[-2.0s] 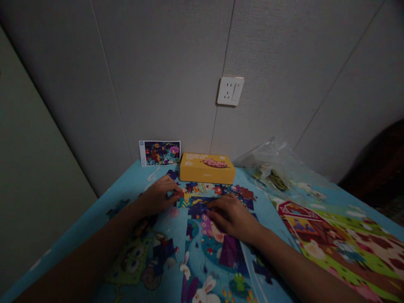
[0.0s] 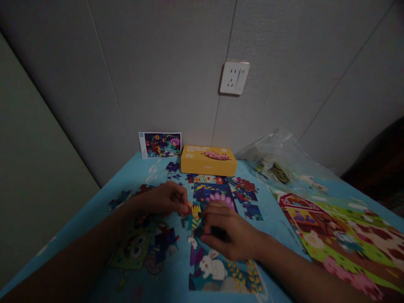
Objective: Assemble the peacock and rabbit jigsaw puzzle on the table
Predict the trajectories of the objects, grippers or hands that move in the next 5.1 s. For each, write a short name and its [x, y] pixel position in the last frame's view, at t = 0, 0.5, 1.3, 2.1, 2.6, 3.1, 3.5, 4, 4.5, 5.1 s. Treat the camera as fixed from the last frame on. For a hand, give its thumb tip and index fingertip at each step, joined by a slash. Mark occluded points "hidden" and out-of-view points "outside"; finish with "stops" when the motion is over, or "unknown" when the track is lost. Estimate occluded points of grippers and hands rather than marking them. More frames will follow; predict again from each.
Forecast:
puzzle piece with yellow leaves: [193, 215] [201, 202] hidden hidden hidden hidden hidden hidden hidden hidden
puzzle piece with pink tulip: hidden hidden hidden hidden hidden [231, 182] [181, 255] [183, 264] [179, 268] [178, 269]
left hand: [190, 214]/[185, 212] [185, 187]/[184, 187] [163, 173]/[163, 175] [174, 186]/[174, 180] [174, 185]/[175, 180] [174, 185]/[176, 180] [188, 197]/[190, 198] [193, 252]/[209, 217] [191, 253]/[210, 218] [169, 268]/[202, 215]
right hand: [202, 240]/[206, 239] [210, 209]/[205, 206] [208, 218]/[201, 218] [207, 219]/[201, 219] [221, 199]/[217, 202] [236, 182]/[235, 181] [190, 275]/[195, 267] [195, 278]/[189, 263] [191, 288]/[186, 269] [191, 283]/[182, 274]

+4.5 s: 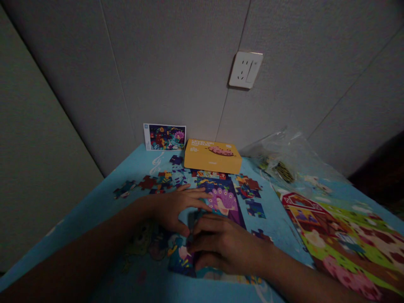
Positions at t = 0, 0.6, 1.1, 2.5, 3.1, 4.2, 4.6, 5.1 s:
partly assembled peacock and rabbit puzzle: [221, 219] [221, 219] [221, 219] [221, 219] [221, 222] [221, 226] stops
puzzle piece with pink tulip: [181, 256] [180, 257] [180, 258] [179, 258] [180, 257] [179, 264] stops
left hand: [193, 243]/[212, 211] [171, 255]/[205, 208] [172, 238]/[203, 209] [193, 240]/[205, 207] [195, 231]/[205, 197] [194, 194]/[200, 187] [189, 188]/[193, 177] [163, 178]/[156, 176]
right hand: [193, 275]/[189, 257] [194, 271]/[185, 262] [196, 269]/[187, 263] [214, 223]/[206, 228] [219, 192]/[221, 178] [223, 191]/[222, 182] [247, 184]/[246, 181] [241, 185]/[240, 180]

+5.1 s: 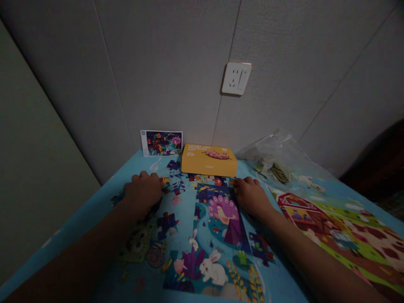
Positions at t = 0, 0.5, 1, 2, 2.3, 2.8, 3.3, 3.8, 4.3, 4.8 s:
reddish-brown puzzle piece: hidden hidden hidden [219, 182] [201, 195] [196, 185] [196, 184] [194, 185] [197, 192] [229, 178]
left hand: [161, 183]/[154, 182] [151, 181]/[151, 179] [183, 236]/[195, 189] [192, 204]/[203, 177] [197, 209]/[206, 187] [192, 190]/[202, 186] [191, 189]/[200, 187] [190, 189]/[199, 187] [191, 190]/[197, 170] [179, 176]/[181, 168]
right hand: [239, 188]/[237, 182] [239, 188]/[236, 182] [239, 189]/[235, 183] [235, 182]/[227, 180] [227, 187]/[225, 174] [243, 192]/[243, 185] [241, 190]/[244, 187] [239, 193]/[245, 188] [229, 189]/[233, 184] [235, 182]/[236, 188]

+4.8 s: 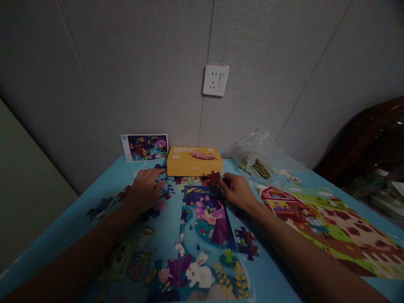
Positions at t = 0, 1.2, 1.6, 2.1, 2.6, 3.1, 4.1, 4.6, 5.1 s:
dark blue puzzle piece with pale streaks: [167, 192] [166, 190] [167, 190] [171, 186] [190, 192] [212, 177] hidden hidden hidden
left hand: [164, 180]/[166, 172] [170, 196]/[165, 186] [169, 196]/[166, 187] [169, 191]/[175, 183] [180, 193]/[180, 196] [138, 171]/[137, 169] [152, 186]/[148, 179] [140, 174]/[144, 175] [142, 174]/[144, 175]
right hand: [220, 182]/[221, 187] [227, 179]/[224, 176] [227, 179]/[223, 170] [229, 178]/[225, 179] [202, 196]/[202, 193] [219, 181]/[220, 187] [225, 183]/[222, 184] [222, 184]/[221, 187] [220, 185]/[221, 189]

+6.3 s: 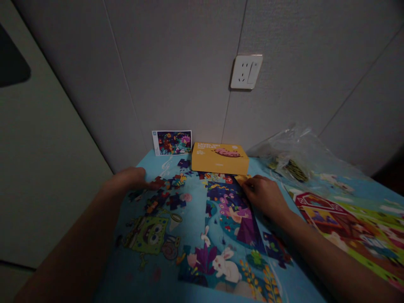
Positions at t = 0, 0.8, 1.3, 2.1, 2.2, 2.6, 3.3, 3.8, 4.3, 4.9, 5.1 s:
teal puzzle piece with white rabbit ears: [135, 194] hidden hidden hidden hidden hidden [153, 185] [203, 216] [204, 233] stops
left hand: [160, 188]/[142, 187] [142, 206]/[146, 197] [142, 207]/[143, 198] [143, 207]/[145, 199] [144, 207]/[144, 199] [145, 206]/[147, 199] [163, 175]/[152, 182] [199, 216]/[195, 209] [201, 239]/[201, 230] [196, 241]/[199, 228] [198, 244]/[203, 225]
right hand: [245, 183]/[245, 188] [244, 185]/[245, 189] [244, 185]/[244, 188] [245, 186]/[244, 188] [245, 186]/[244, 188] [244, 186]/[244, 188] [244, 186]/[245, 189] [245, 186]/[245, 189] [234, 191]/[233, 194] [230, 196]/[229, 198] [230, 196]/[229, 197]

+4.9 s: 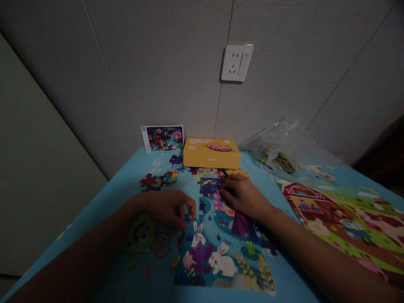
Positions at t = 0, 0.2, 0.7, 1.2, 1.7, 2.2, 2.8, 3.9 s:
puzzle piece with pink tulip: [187, 265] [187, 265] [187, 265] [187, 265] [187, 265] [187, 265] [187, 265] [177, 269]
left hand: [188, 236]/[191, 223] [189, 239]/[195, 220] [191, 244]/[197, 223] [191, 243]/[192, 235] [192, 252]/[187, 234] [192, 237]/[191, 221] [189, 228]/[193, 222] [189, 230]/[188, 226]

